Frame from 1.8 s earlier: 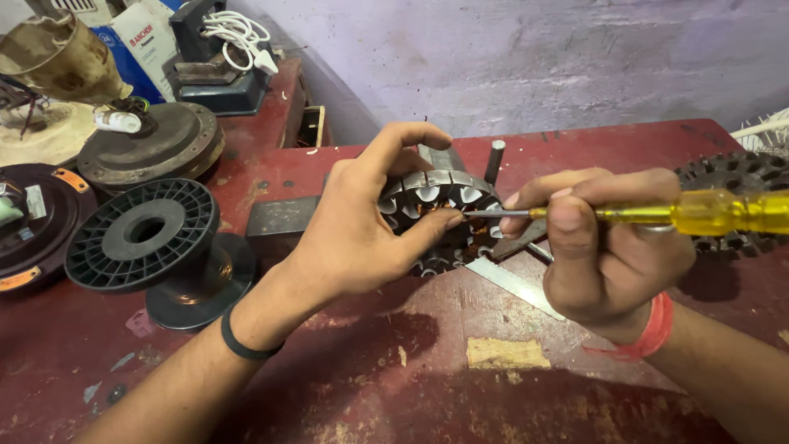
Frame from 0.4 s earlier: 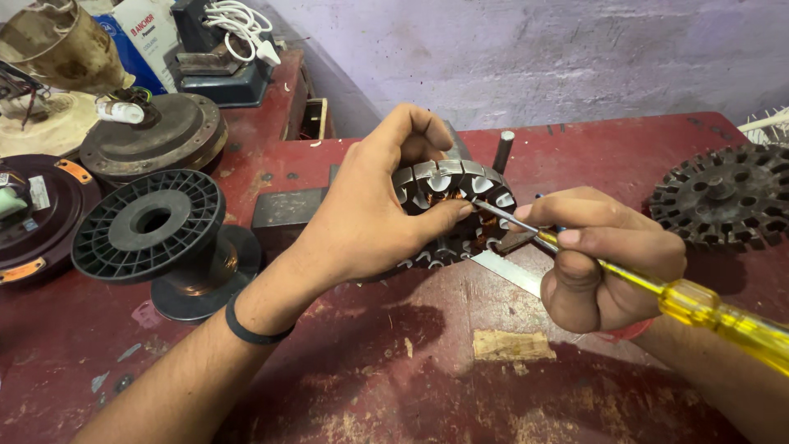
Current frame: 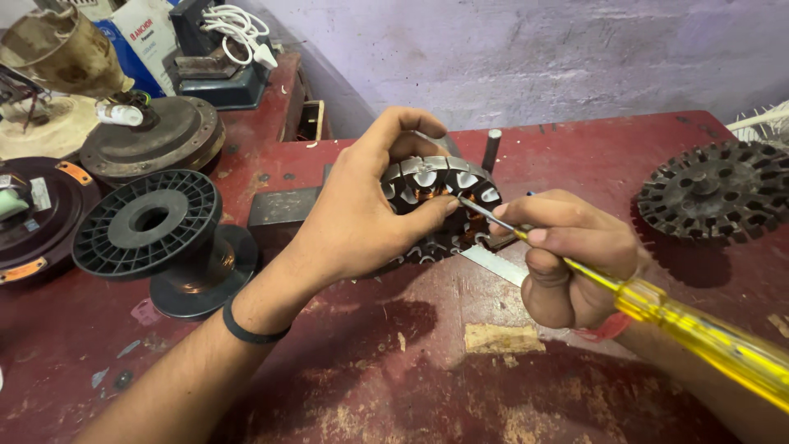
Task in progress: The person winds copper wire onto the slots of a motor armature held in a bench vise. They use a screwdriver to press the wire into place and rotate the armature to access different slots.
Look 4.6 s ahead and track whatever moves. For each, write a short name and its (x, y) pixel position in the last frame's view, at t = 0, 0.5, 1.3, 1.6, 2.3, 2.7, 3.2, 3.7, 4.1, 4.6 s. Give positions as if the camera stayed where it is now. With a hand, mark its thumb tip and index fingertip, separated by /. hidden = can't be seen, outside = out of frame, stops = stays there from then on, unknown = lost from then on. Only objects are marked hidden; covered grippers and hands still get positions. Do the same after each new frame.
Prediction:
yellow screwdriver: (623, 292) (620, 316) (626, 291) (666, 248) (614, 272) (666, 272) (517, 197) (541, 244) (548, 302) (536, 307)
black spool of copper wire: (168, 244) (168, 244) (168, 244) (168, 244) (168, 244) (168, 244) (168, 244) (168, 244) (168, 244) (193, 256)
left hand: (451, 203)/(438, 134) (455, 206)/(445, 148) (457, 203)/(450, 136) (457, 204)/(450, 145) (453, 207)/(452, 147) (454, 234)/(452, 118) (405, 317)/(351, 300) (406, 372)/(388, 360) outside/(369, 423) (231, 262)/(188, 199)
right hand: (532, 250)/(536, 229) (524, 249)/(540, 237) (529, 243)/(540, 226) (567, 223)/(579, 206) (525, 242)/(531, 220) (549, 219)/(549, 203) (520, 227)/(529, 229) (534, 264)/(559, 270) (560, 320)/(587, 329) (523, 325)/(569, 314)

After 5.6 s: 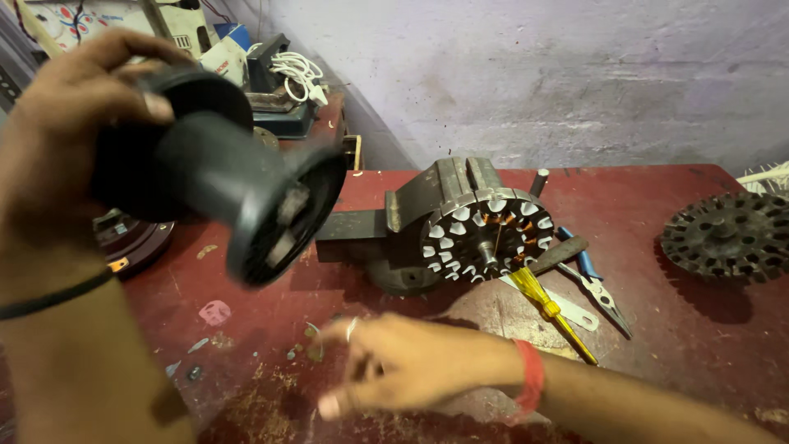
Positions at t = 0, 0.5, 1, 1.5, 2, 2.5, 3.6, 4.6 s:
black spool of copper wire: (219, 173) (291, 129) (236, 118) (199, 235) (237, 263) (246, 268) (228, 260) (228, 260)
left hand: (144, 113)/(173, 70) (215, 54)/(243, 16) (181, 59)/(172, 11) (225, 207)/(210, 151) (268, 255)/(267, 195) (286, 258)/(276, 205) (488, 240)/(488, 200) (464, 239)/(475, 202)
right hand: (332, 413)/(320, 341) (330, 321)/(379, 186) (358, 309)/(351, 333) (440, 285)/(451, 312) (493, 355)/(530, 345) (495, 268)/(519, 274) (514, 183)/(522, 176) (543, 254)/(540, 248)

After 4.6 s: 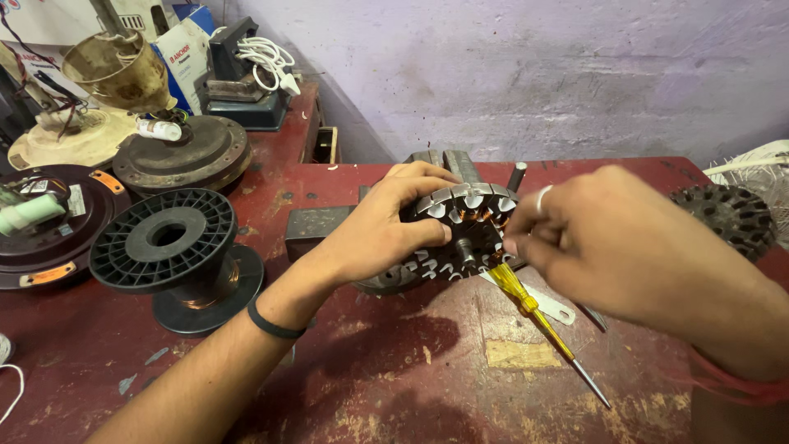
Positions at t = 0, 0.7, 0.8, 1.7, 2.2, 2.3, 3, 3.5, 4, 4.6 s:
steel vise handle: (517, 176) (517, 176) (517, 176) (519, 174) (520, 173) (517, 167) (519, 180) (533, 149) (547, 189) (524, 253)
left hand: (444, 236)/(456, 196) (468, 218)/(471, 179) (470, 221)/(473, 179) (462, 218)/(467, 173) (406, 165)/(433, 163) (402, 169)/(428, 170) (458, 236)/(450, 189) (455, 226)/(450, 187) stops
right hand: (526, 252)/(524, 245) (499, 349)/(508, 355) (486, 224)/(475, 208) (505, 201)/(487, 152) (504, 191)/(492, 184) (504, 181)/(497, 179) (539, 137)/(515, 137) (521, 147)/(518, 140) (532, 170)/(530, 191) (557, 254)/(536, 255)

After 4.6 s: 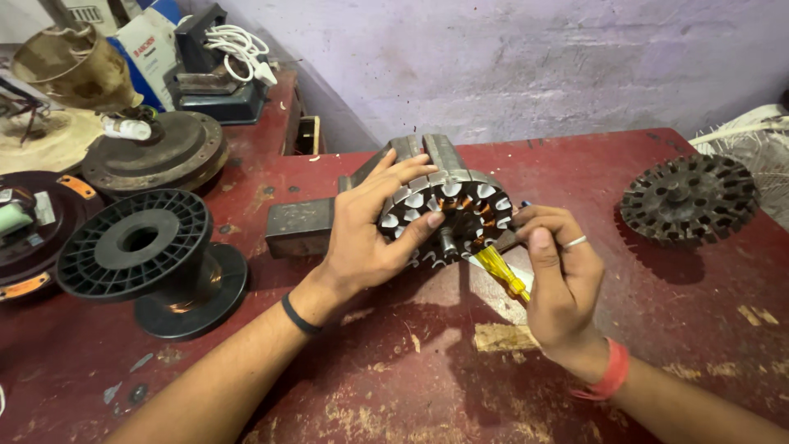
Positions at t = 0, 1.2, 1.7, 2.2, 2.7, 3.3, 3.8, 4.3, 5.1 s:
yellow screwdriver: (513, 284) (534, 311) (572, 260) (588, 272) stops
motor armature with copper windings: (445, 222) (445, 221) (445, 220) (445, 221) (446, 221) (442, 220) (446, 225) (451, 247) (431, 317)
steel vise handle: (512, 238) (516, 271) (516, 271) (516, 271) (515, 222) (522, 173) (505, 291) (494, 273) (494, 273)
flat steel ruler: (518, 274) hidden (535, 262) (528, 261) stops
blue-handled pliers: (526, 206) (540, 222) (592, 259) stops
flat brown stick: hidden (533, 227) (570, 226) (571, 234) stops
left hand: (437, 215)/(429, 173) (436, 213)/(431, 170) (436, 211)/(430, 170) (436, 212)/(431, 172) (438, 215)/(433, 174) (433, 209)/(426, 170) (436, 212)/(429, 171) (446, 245)/(432, 220) (409, 323)/(385, 276)
right hand: (544, 237)/(523, 240) (502, 281)/(511, 238) (529, 270)/(530, 200) (498, 292)/(493, 178) (498, 202)/(478, 154) (519, 176)/(510, 176) (507, 288)/(490, 280) (501, 277)/(494, 251) (478, 367)/(494, 331)

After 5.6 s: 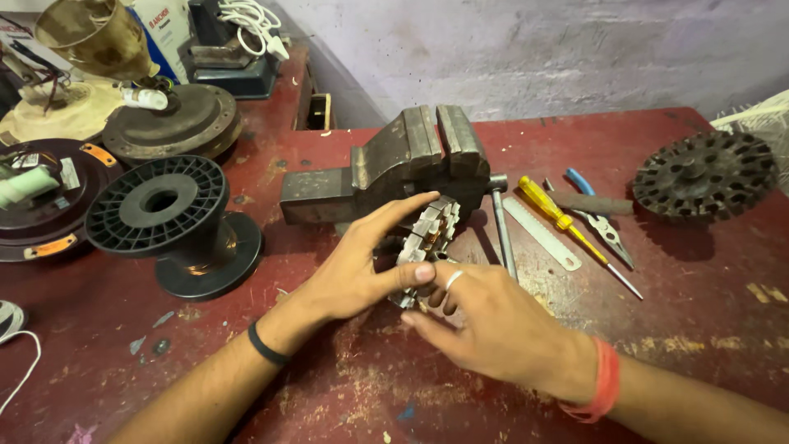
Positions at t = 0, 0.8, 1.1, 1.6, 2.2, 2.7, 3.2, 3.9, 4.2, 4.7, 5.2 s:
yellow screwdriver: (574, 233) (579, 237) (571, 187) (581, 204) (550, 215) (546, 196) (553, 261) (543, 196) (533, 198) (530, 229) (549, 272)
left hand: (428, 273)/(433, 200) (402, 232)/(405, 213) (401, 231)/(414, 202) (419, 220)/(419, 217) (419, 223)/(420, 217) (422, 232)/(427, 216) (424, 233)/(427, 222) (424, 230)/(432, 220) (432, 242)/(440, 230) (436, 246)/(445, 233) (432, 240)/(440, 223)
right hand: (411, 318)/(421, 293) (574, 245)/(579, 222) (575, 187)/(579, 180) (544, 201)/(569, 176) (546, 208)/(565, 186) (549, 187)/(564, 167) (541, 250)/(555, 229) (553, 196)/(561, 167) (534, 207)/(531, 173) (531, 227)/(530, 206) (539, 271)/(545, 250)

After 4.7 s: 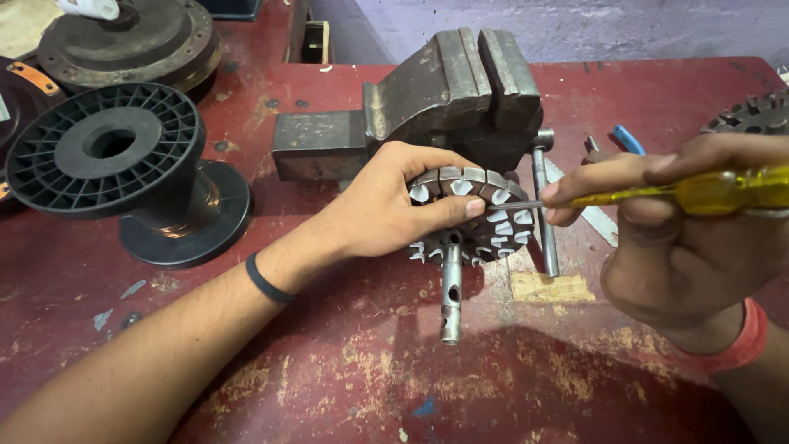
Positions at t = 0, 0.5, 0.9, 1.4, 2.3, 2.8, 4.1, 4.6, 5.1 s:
yellow screwdriver: (647, 194) (650, 255) (655, 191) (656, 174) (661, 235) (662, 208) (661, 173) (658, 194) (651, 164)
left hand: (480, 210)/(488, 194) (475, 202)/(482, 180) (472, 198)/(478, 183) (477, 214)/(484, 194) (470, 198)/(475, 180) (474, 208)/(477, 190) (457, 195)/(459, 157) (460, 195)/(460, 158) (459, 189)/(453, 154)
right hand: (652, 191)/(642, 161) (623, 250)/(646, 225) (715, 198)/(705, 151) (700, 174)/(669, 131) (662, 223)/(686, 195) (703, 212)/(690, 151) (642, 159)/(686, 134) (628, 170)/(671, 151) (608, 148)/(604, 153)

